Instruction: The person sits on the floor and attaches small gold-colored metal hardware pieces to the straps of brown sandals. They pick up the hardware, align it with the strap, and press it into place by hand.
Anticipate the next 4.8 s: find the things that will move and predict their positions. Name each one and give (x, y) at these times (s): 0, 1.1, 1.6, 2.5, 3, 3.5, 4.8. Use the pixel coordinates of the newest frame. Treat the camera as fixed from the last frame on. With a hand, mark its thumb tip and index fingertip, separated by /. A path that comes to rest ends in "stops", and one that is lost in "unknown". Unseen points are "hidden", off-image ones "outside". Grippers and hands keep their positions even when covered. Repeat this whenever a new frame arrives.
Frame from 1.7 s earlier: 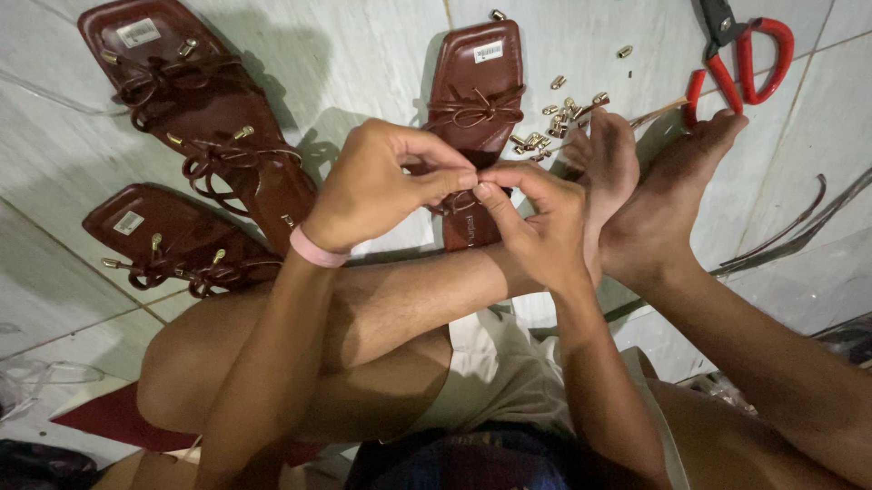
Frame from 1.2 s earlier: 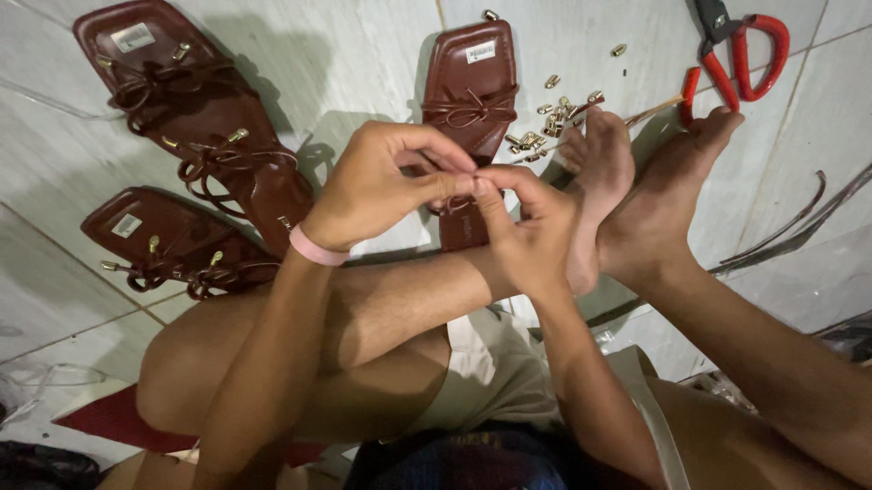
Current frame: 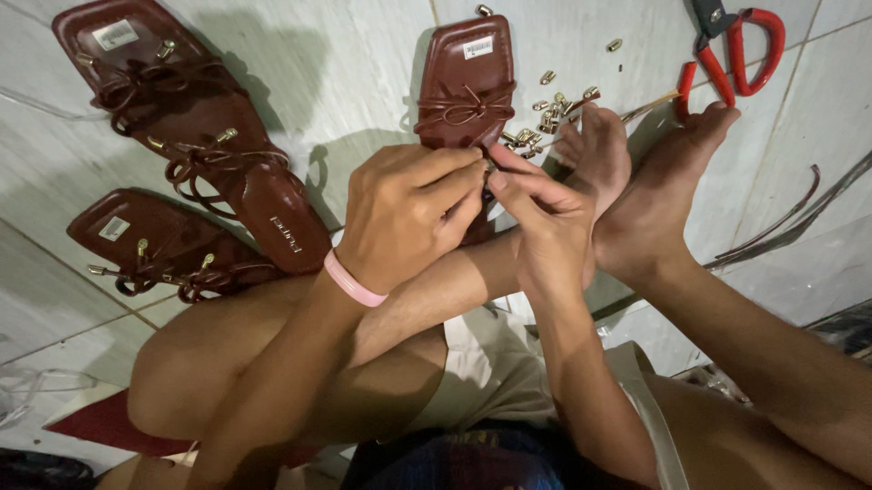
small gold metal end cap: (488, 166) (483, 182) (483, 184) (485, 201) (484, 202) (481, 200) (457, 196)
left hand: (473, 188)/(478, 169) (464, 182)/(471, 172) (465, 181)/(473, 173) (471, 205)/(468, 191) (476, 206)/(470, 191) (469, 199)/(472, 190) (443, 200)/(448, 196)
right hand: (496, 182)/(497, 171) (493, 188)/(493, 183) (486, 192)/(480, 176) (492, 205)/(481, 199) (491, 205)/(485, 195) (482, 199)/(478, 189) (461, 210)/(461, 199)

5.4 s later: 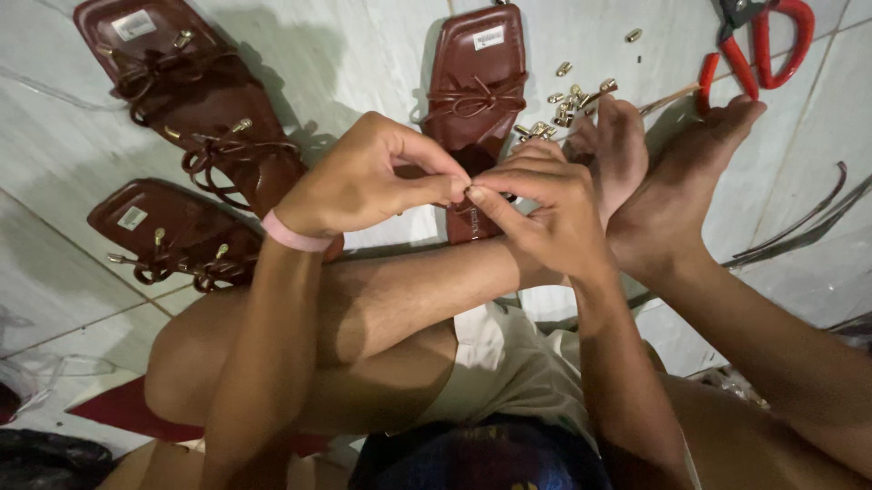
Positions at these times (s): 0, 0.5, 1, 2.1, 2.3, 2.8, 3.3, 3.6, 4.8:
left hand: (456, 192)/(464, 187) (460, 195)/(466, 190) (464, 199)/(468, 188) (468, 195)/(473, 183) (470, 185)/(474, 173) (410, 196)/(404, 190) (389, 210)/(391, 206) (401, 197)/(402, 204) (472, 187)/(480, 173)
right hand: (471, 197)/(474, 184) (473, 203)/(477, 188) (477, 200)/(480, 186) (484, 196)/(482, 182) stops

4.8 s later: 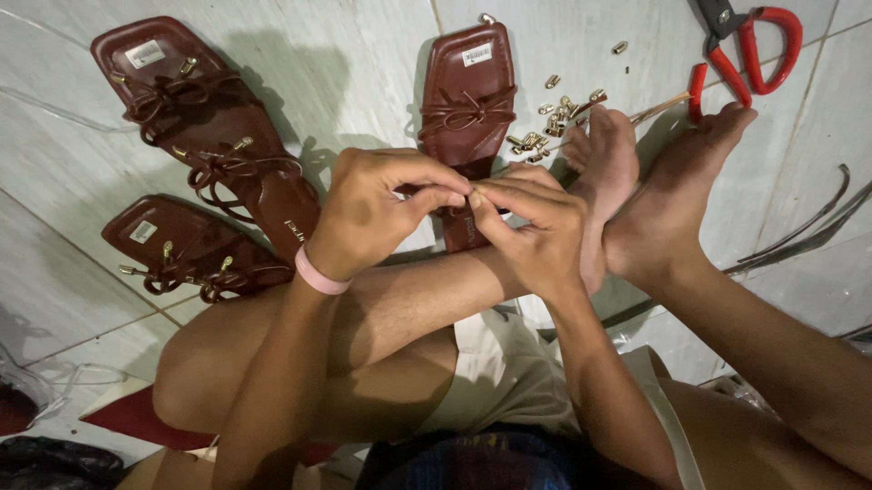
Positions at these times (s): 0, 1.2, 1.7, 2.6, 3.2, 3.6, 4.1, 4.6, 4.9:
left hand: (458, 193)/(465, 178) (451, 190)/(465, 173) (449, 192)/(466, 181) (467, 194)/(476, 179) (467, 195)/(482, 181) (460, 206)/(481, 195) (459, 209)/(480, 204) (463, 212)/(477, 203) (459, 209)/(473, 201)

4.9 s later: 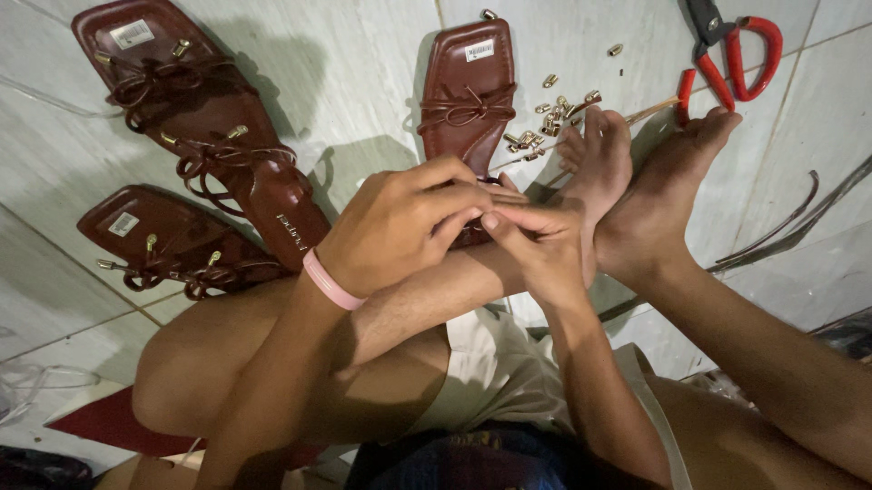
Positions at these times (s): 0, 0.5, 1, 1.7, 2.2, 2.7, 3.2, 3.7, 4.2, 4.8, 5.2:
left hand: (468, 213)/(482, 205) (456, 219)/(470, 203) (455, 217)/(466, 205) (452, 222)/(478, 204) (466, 207)/(483, 197) (453, 213)/(468, 213) (458, 213)/(473, 213) (453, 216)/(469, 214) (448, 213)/(469, 212) (454, 215)/(470, 215) (457, 217)/(468, 213)
right hand: (486, 217)/(478, 203) (480, 222)/(477, 205) (483, 223)/(478, 207) (482, 221)/(479, 210) (485, 219)/(479, 206) (481, 223)/(476, 217) (481, 227)/(478, 218) (487, 224)/(488, 217) (484, 230)/(480, 216) (485, 227)/(487, 223) (489, 227)/(487, 222)

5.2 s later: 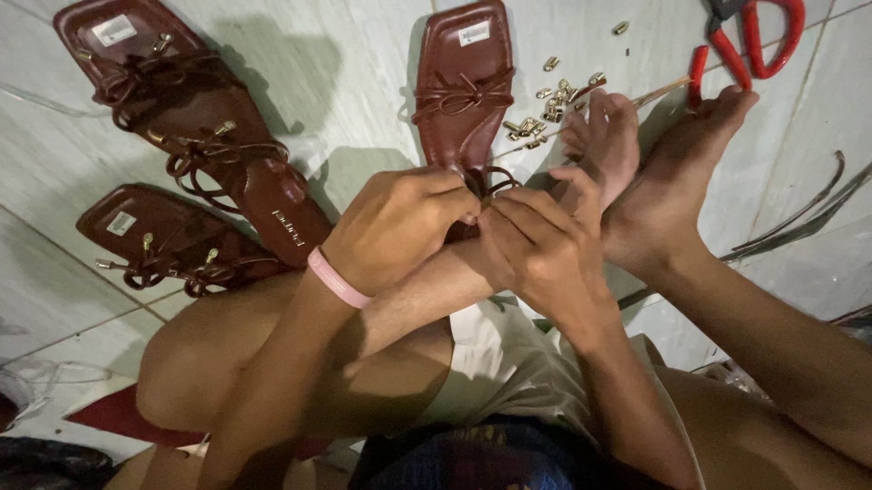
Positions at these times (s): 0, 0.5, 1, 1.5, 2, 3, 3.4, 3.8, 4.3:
small gold metal end cap: (482, 207) (477, 216) (473, 206) (469, 197) (467, 204) stops
left hand: (455, 212)/(467, 208) (453, 217)/(462, 212) (453, 197)/(477, 193) (463, 198)/(471, 179) (459, 202)/(467, 188) stops
right hand: (489, 221)/(487, 216) (502, 215)/(492, 216) (489, 222)/(496, 195) (486, 209)/(493, 201) (474, 209)/(486, 197) stops

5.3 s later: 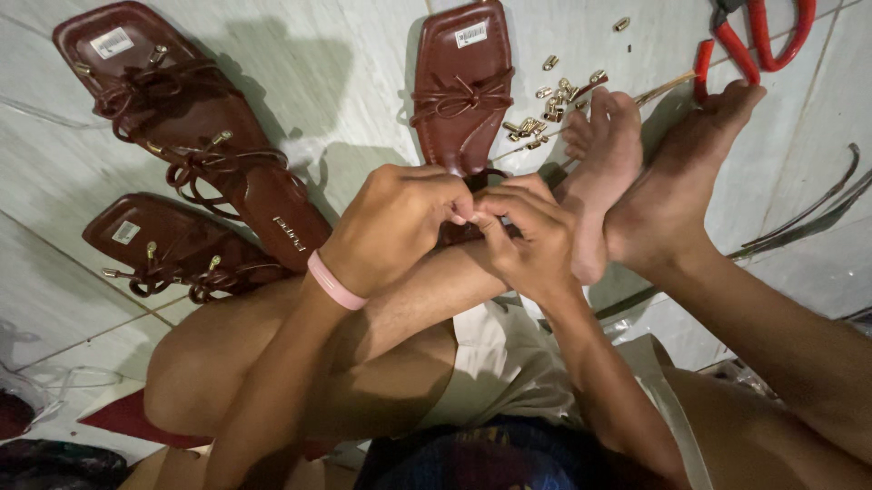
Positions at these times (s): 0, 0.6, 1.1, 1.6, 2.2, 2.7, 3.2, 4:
small gold metal end cap: hidden (473, 211) hidden hidden (473, 187) (479, 190) (481, 192) (486, 197)
left hand: (448, 205)/(466, 202) (459, 202)/(466, 195) (453, 208)/(472, 207) (460, 210)/(473, 208) (465, 188)/(473, 174) (466, 189)/(472, 178) (468, 191)/(476, 183) (466, 191)/(489, 184)
right hand: (474, 211)/(480, 202) (468, 226)/(488, 200) (476, 219)/(483, 208) (482, 214)/(485, 205) (486, 201)/(497, 184) (493, 213)/(499, 194) (494, 199)/(501, 189) (493, 199)/(491, 192)

